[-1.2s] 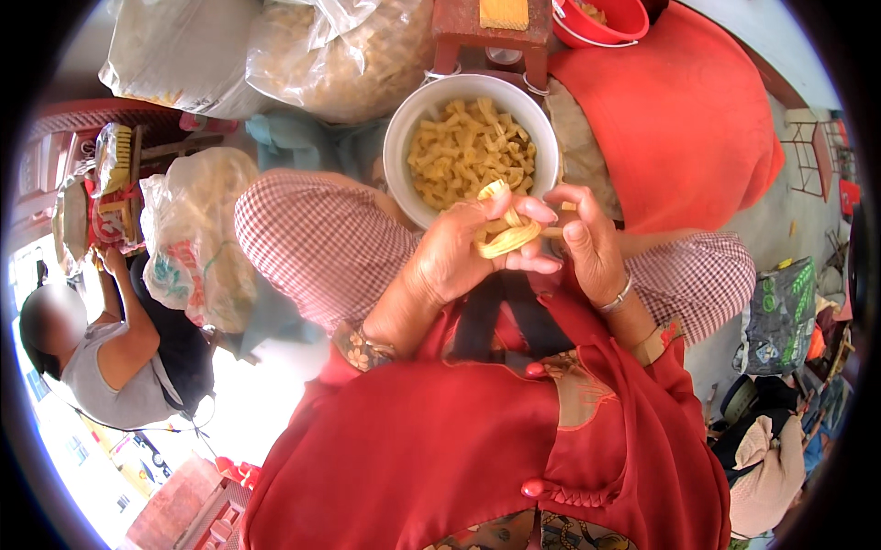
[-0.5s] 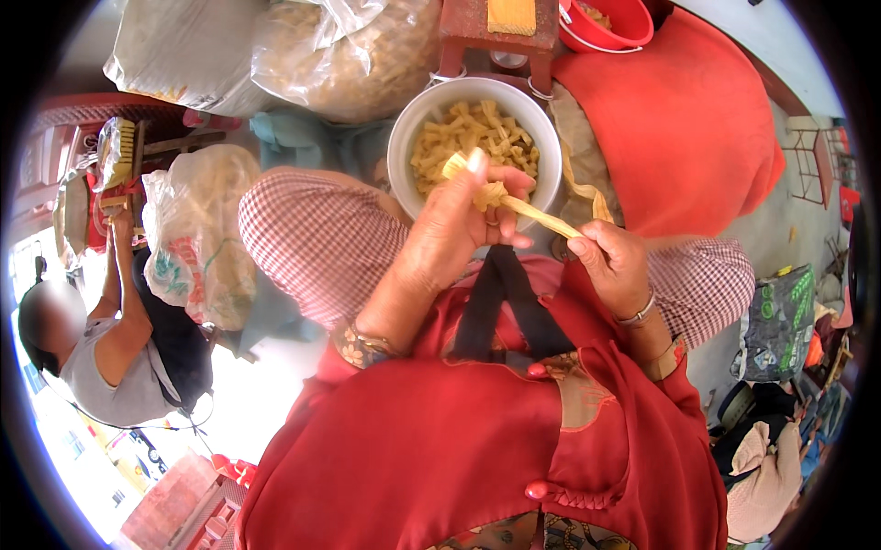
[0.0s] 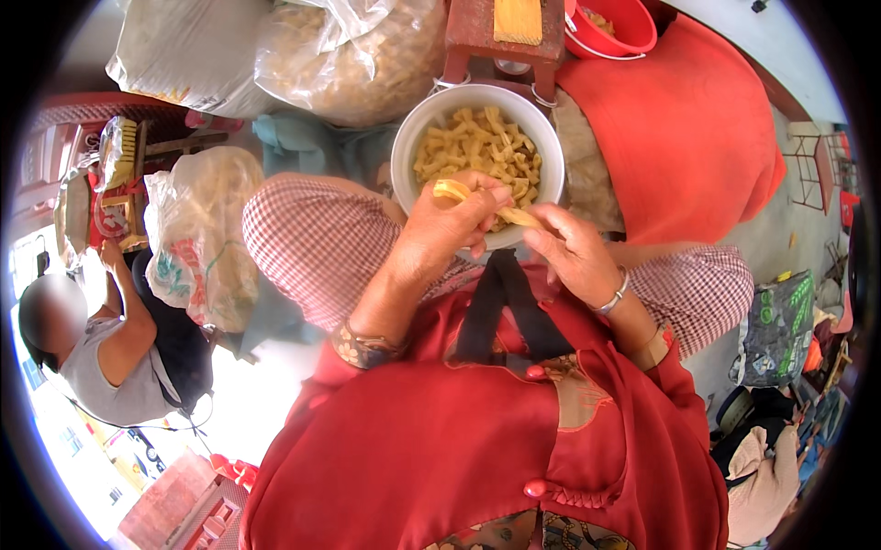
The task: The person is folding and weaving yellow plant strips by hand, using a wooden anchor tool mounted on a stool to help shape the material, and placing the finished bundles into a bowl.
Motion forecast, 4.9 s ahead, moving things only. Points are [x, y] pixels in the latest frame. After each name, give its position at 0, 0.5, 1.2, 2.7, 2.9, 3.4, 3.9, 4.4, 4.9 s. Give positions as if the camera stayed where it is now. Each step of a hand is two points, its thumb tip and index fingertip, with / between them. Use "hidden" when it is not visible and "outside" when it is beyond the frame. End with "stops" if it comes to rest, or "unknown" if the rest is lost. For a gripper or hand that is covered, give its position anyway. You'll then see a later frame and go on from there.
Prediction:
long yellow strip: [507, 213] [519, 74] [566, 101] [513, 257] [523, 247] [530, 248] [524, 246] [531, 218] [506, 217]
left hand: [498, 192]/[505, 198] [472, 42]/[475, 51] [456, 107]/[436, 99] [504, 231]/[508, 204] [523, 256]/[536, 207] [525, 218]/[545, 205] [507, 194]/[555, 219] [459, 167]/[512, 181] [510, 199]/[508, 202]
right hand: [530, 234]/[532, 247] [570, 100]/[583, 117] [576, 113]/[578, 125] [523, 238]/[513, 235] [545, 230]/[530, 231] [557, 208]/[552, 189] [583, 208]/[551, 192] [589, 221]/[580, 226] [520, 230]/[521, 233]

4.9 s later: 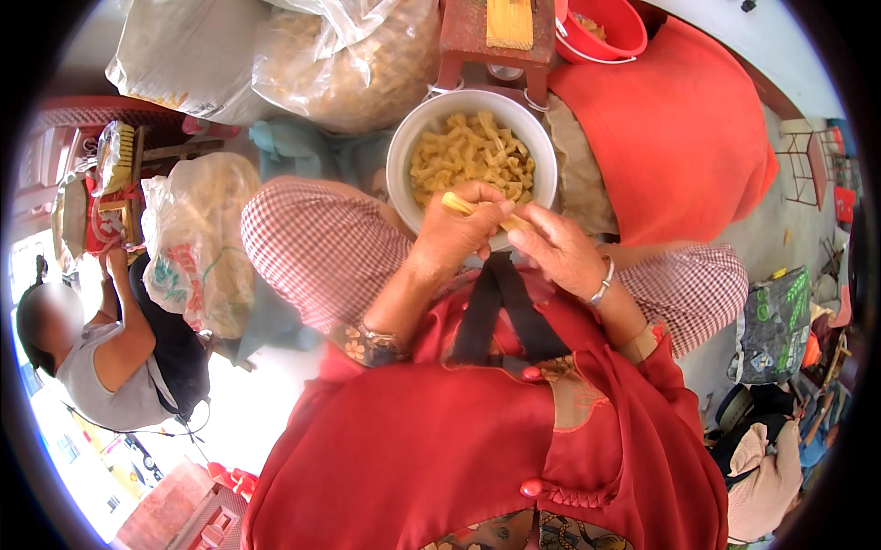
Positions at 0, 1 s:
long yellow strip: [501, 219] [568, 31]
left hand: [505, 201]/[503, 204] outside
right hand: [515, 232]/[516, 235] [569, 31]/[579, 48]

